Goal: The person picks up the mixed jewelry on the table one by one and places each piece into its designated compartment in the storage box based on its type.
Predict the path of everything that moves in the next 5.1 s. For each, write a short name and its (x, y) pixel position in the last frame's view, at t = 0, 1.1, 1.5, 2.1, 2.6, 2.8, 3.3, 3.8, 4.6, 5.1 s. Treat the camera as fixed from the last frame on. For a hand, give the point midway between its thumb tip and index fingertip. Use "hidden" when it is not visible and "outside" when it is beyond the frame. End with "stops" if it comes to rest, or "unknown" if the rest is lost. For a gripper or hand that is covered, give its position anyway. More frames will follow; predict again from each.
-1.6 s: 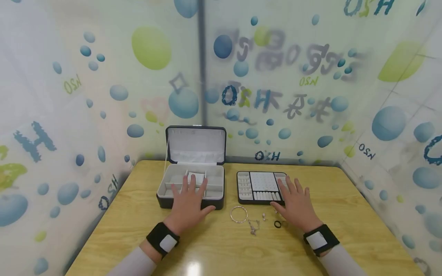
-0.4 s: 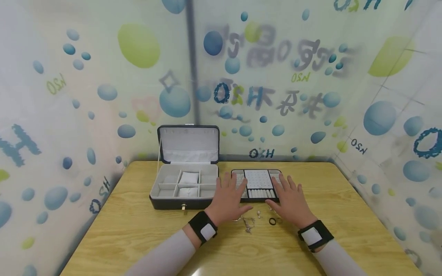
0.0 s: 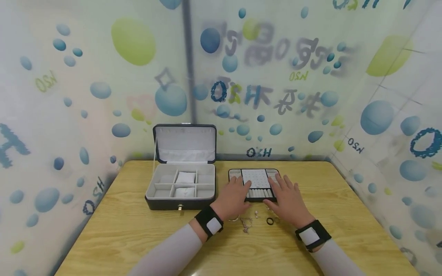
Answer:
small stud earring: (268, 211) hidden hidden hidden (268, 210) (268, 209) (269, 202) (265, 192) (265, 183) (264, 180)
left hand: (246, 193) (238, 198) (238, 198) (236, 198) stops
right hand: (263, 190) (264, 205) (265, 207) (265, 210) (265, 210) (265, 210) (265, 202) (262, 193) (261, 183) (260, 180)

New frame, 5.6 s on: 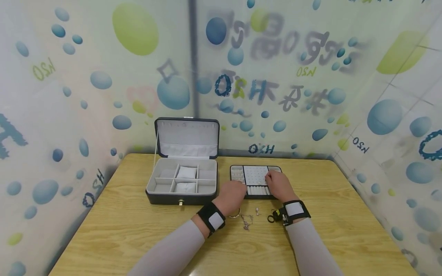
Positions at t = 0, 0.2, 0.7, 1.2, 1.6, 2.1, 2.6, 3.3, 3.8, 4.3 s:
right hand: (263, 178) (263, 178) (261, 178) (262, 179) (262, 179) (262, 177) (262, 179) (258, 193) (253, 208) (253, 215)

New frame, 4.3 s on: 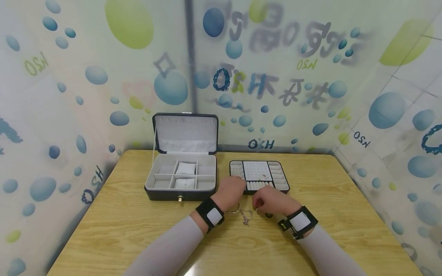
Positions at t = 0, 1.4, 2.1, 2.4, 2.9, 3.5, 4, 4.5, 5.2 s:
silver pearl earring: (256, 208) (256, 204) (257, 194) (261, 185) (263, 177) (260, 172) stops
right hand: (253, 211) (253, 205) (254, 194) (257, 183) (260, 174) (256, 171) (255, 171) (254, 173) (254, 175)

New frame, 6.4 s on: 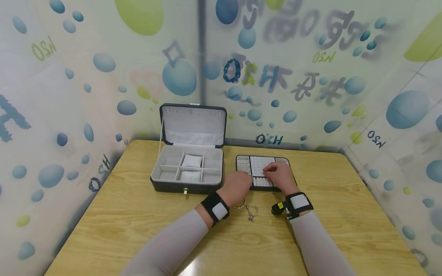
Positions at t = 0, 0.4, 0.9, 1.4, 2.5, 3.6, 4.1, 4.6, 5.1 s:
right hand: (260, 172) (262, 170) (264, 170) (266, 169) (268, 171) (268, 172) (268, 172) (272, 171) (273, 178)

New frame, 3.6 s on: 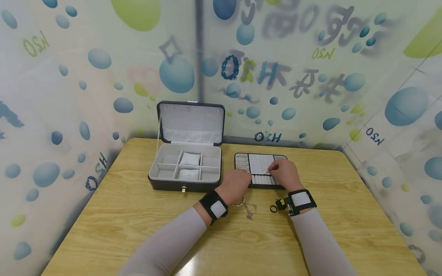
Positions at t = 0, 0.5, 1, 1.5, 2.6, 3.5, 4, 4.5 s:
right hand: (266, 170) (267, 170) (271, 169) (271, 176) (264, 208) (268, 211) stops

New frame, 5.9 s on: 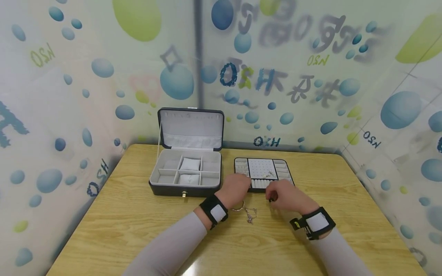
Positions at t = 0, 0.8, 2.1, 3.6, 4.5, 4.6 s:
black ring: (271, 199) (278, 183) (274, 183) stops
right hand: (266, 202) (272, 186) (269, 185) stops

